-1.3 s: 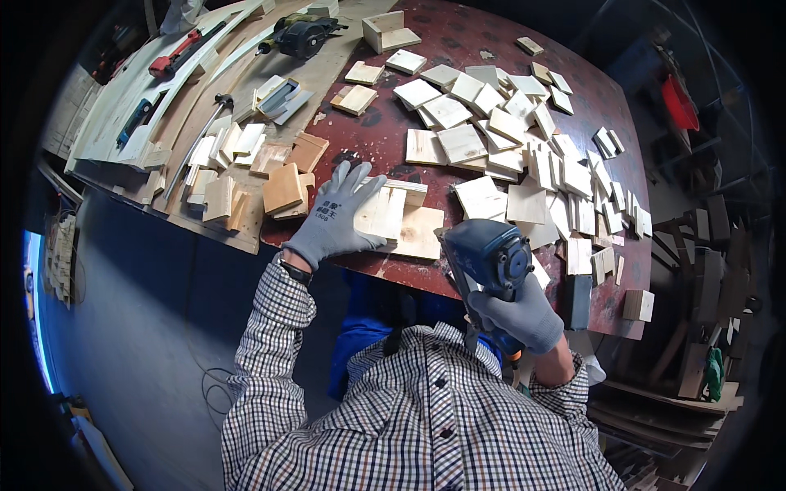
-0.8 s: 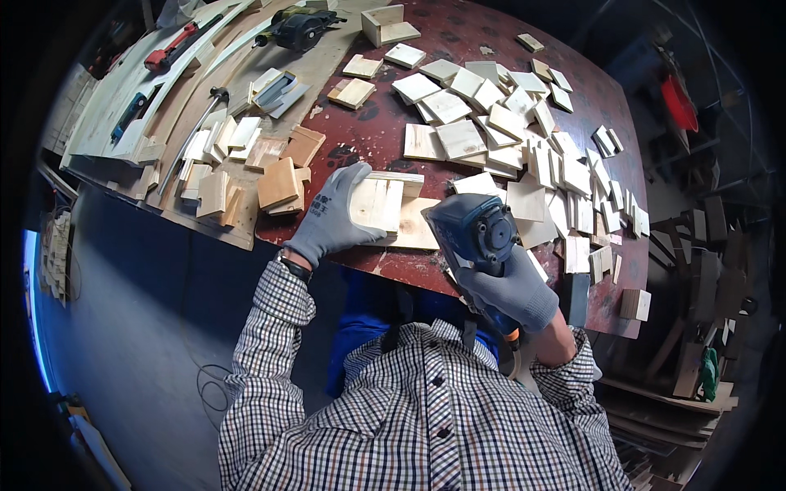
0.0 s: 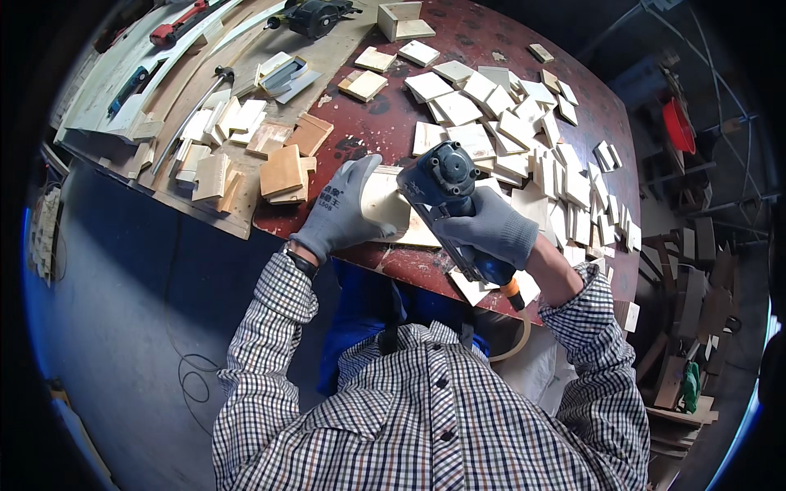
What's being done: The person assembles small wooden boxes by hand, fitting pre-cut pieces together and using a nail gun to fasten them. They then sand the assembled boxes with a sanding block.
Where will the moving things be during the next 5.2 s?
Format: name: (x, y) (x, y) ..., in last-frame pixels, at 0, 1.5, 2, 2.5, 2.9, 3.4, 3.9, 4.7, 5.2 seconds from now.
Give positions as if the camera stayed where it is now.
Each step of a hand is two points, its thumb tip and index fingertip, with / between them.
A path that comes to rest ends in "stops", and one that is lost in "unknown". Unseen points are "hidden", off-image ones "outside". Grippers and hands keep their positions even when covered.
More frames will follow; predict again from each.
blue pneumatic nail gun: (452, 206) (403, 216) (609, 280) (599, 283) (604, 295) stops
block of stacked plywood squares: (384, 203) (382, 191) (376, 196) (370, 198) (365, 204) (369, 204) (373, 209) (407, 249) (466, 306)
left hand: (389, 229)/(376, 156) (372, 217)/(362, 154) (387, 221)/(366, 167) (366, 223)/(363, 175) (363, 234)/(334, 172) (328, 235)/(346, 189) (331, 236)/(341, 188) (330, 262)/(311, 211) unknown
right hand: (438, 229)/(444, 232) (411, 261)/(415, 250) (598, 286)/(616, 279) (580, 278)/(607, 273) (554, 270)/(582, 252) (380, 236)/(393, 185) (381, 238)/(399, 192) (406, 280)/(445, 242) (467, 340)/(496, 335)

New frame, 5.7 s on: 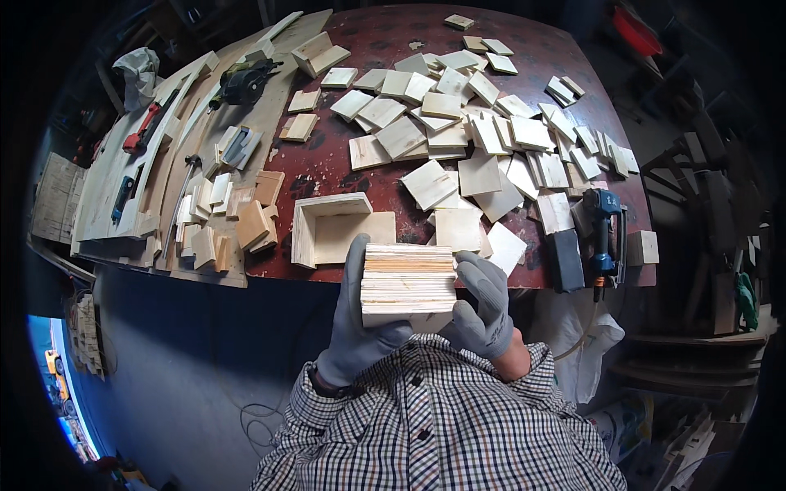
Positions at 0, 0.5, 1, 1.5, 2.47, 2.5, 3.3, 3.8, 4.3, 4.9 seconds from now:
block of stacked plywood squares: (409, 285) (394, 280) (341, 295) (361, 288) (391, 284) (394, 284) (422, 280) (420, 278) (415, 282) (403, 279)
left hand: (412, 334)/(357, 244) (388, 304)/(372, 257) (317, 315)/(323, 285) (328, 304)/(340, 274) (384, 294)/(362, 254) (386, 293)/(362, 254) (361, 282)/(375, 254) (392, 298)/(379, 254) (384, 292)/(378, 255) (354, 277)/(391, 263)
right hand: (430, 316)/(448, 296) (436, 306)/(493, 250) (558, 250)/(581, 223) (539, 270)/(569, 248) (549, 266)/(570, 243) (546, 266)/(568, 243) (448, 267)/(445, 242) (445, 270)/(444, 244) (437, 275)/(439, 244) (401, 319)/(439, 235)

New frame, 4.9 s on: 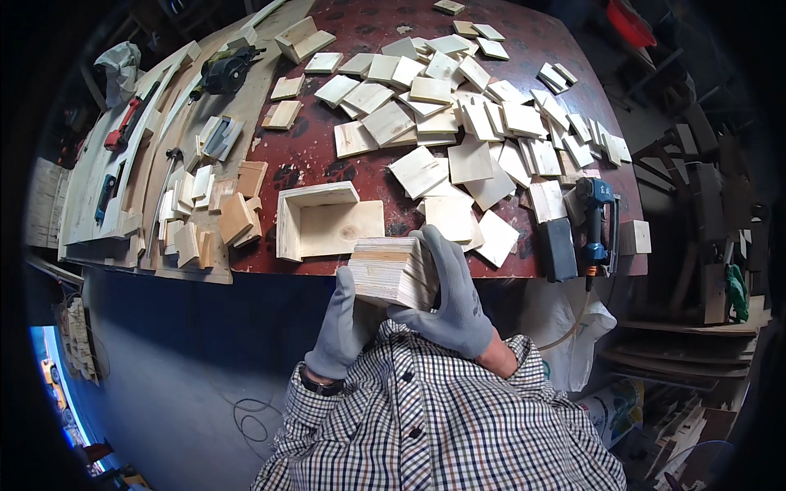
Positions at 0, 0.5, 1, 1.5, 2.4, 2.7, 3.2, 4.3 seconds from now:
block of stacked plywood squares: (393, 273) (368, 283) (358, 276) (357, 262) (328, 233) (333, 235) (338, 243) (360, 239)
dark sanding block: (558, 249) (558, 249) (551, 237) (508, 252) (389, 220) (382, 221) (380, 230) (409, 210)
left hand: (342, 271)/(380, 254) (343, 290)/(345, 259) (307, 269)/(339, 249) (317, 271)/(329, 228) (321, 256)/(289, 207) (332, 260)/(306, 225) (339, 261)/(305, 226) (338, 255)/(311, 214)
right hand: (392, 314)/(431, 227) (499, 235)/(537, 199) (532, 250)/(568, 227) (514, 253)/(520, 218) (388, 236)/(400, 178) (383, 234)/(395, 174) (380, 244)/(385, 189) (404, 230)/(409, 190)

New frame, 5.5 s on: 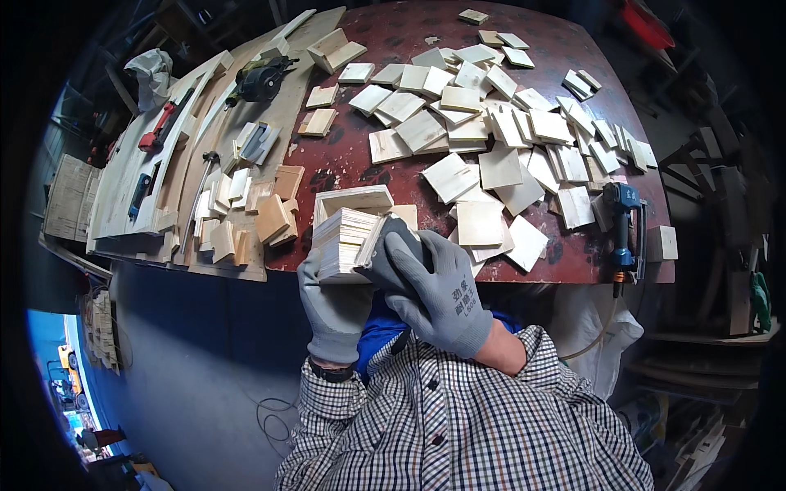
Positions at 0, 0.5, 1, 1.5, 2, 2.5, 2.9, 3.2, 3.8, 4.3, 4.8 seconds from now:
block of stacked plywood squares: (345, 245) (357, 262) (346, 269) (343, 272) (340, 272) (338, 245) (335, 261) (311, 252) (340, 249) (337, 250) (342, 240)
dark sanding block: (391, 254) (430, 214) (396, 229) (399, 227) (374, 231) (375, 240) (346, 231) (423, 234) (392, 213) (382, 204) (387, 210)
left hand: (306, 252)/(344, 225) (312, 264)/(338, 235) (309, 274)/(319, 229) (306, 278)/(316, 239) (301, 282)/(313, 233) (305, 258)/(338, 228) (306, 252)/(339, 224) (285, 262)/(320, 229) (309, 258)/(338, 225) (308, 258)/(337, 220) (316, 253)/(340, 219)
right hand: (390, 290)/(390, 226) (417, 244)/(429, 188) (397, 257)/(400, 198) (396, 254)/(396, 200) (387, 259)/(384, 195) (385, 281)/(376, 230) (364, 273)/(335, 233) (420, 273)/(429, 214) (389, 246)/(406, 183) (383, 260)/(393, 188) (381, 264)/(391, 200)

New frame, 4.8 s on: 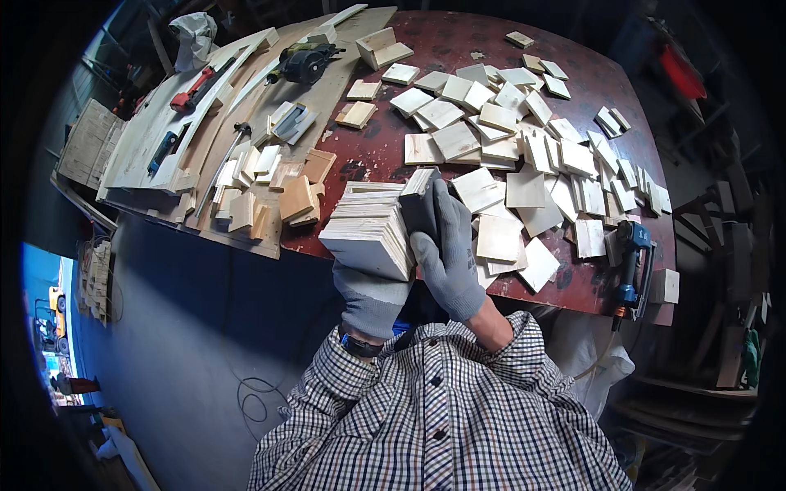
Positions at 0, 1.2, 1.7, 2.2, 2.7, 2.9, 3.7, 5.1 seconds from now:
block of stacked plywood squares: (367, 231) (364, 243) (351, 244) (353, 245) (357, 239) (359, 235) (355, 227) (343, 214)
dark sanding block: (421, 209) (443, 218) (415, 220) (434, 204) (441, 206) (414, 208) (414, 217) (381, 236)
left hand: (340, 239)/(369, 210) (315, 247)/(337, 231) (312, 252)/(328, 237) (312, 245)/(324, 229) (303, 242)/(327, 224) (343, 244)/(336, 236) (329, 235)/(362, 207) (334, 228)/(368, 199)
right hand: (406, 259)/(427, 200) (444, 250)/(440, 192) (427, 266)/(415, 204) (432, 250)/(424, 196) (444, 248)/(433, 196) (412, 259)/(418, 185) (403, 261)/(426, 199) (388, 282)/(401, 220)

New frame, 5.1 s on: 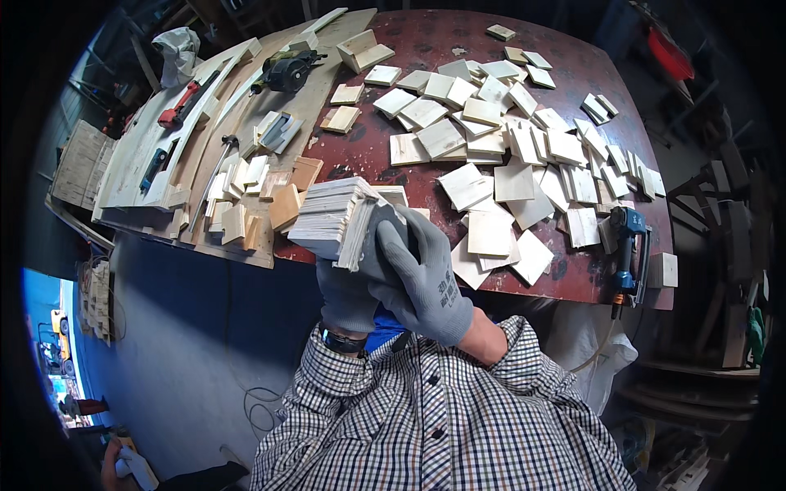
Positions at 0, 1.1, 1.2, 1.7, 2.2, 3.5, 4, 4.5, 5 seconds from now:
block of stacked plywood squares: (332, 218) (371, 221) (383, 223) (411, 251) (372, 253) (379, 221) (369, 219) (353, 229) (371, 255)
dark sanding block: (368, 238) (448, 229) (440, 233) (481, 237) (392, 233) (423, 220) (434, 254) (421, 223) (393, 193)
left hand: (324, 233)/(356, 202) (317, 229)/(337, 202) (342, 239)/(331, 208) (420, 279)/(366, 212) (401, 257)/(368, 213) (396, 248)/(369, 204) (381, 245)/(360, 214) (369, 254)/(337, 225) (382, 271)/(339, 229)
right hand: (378, 284)/(387, 221) (448, 235)/(454, 196) (435, 249)/(449, 207) (479, 241)/(485, 208) (402, 260)/(414, 194) (422, 256)/(441, 188) (432, 289)/(440, 222) (417, 264)/(423, 194) (390, 241)/(396, 174)

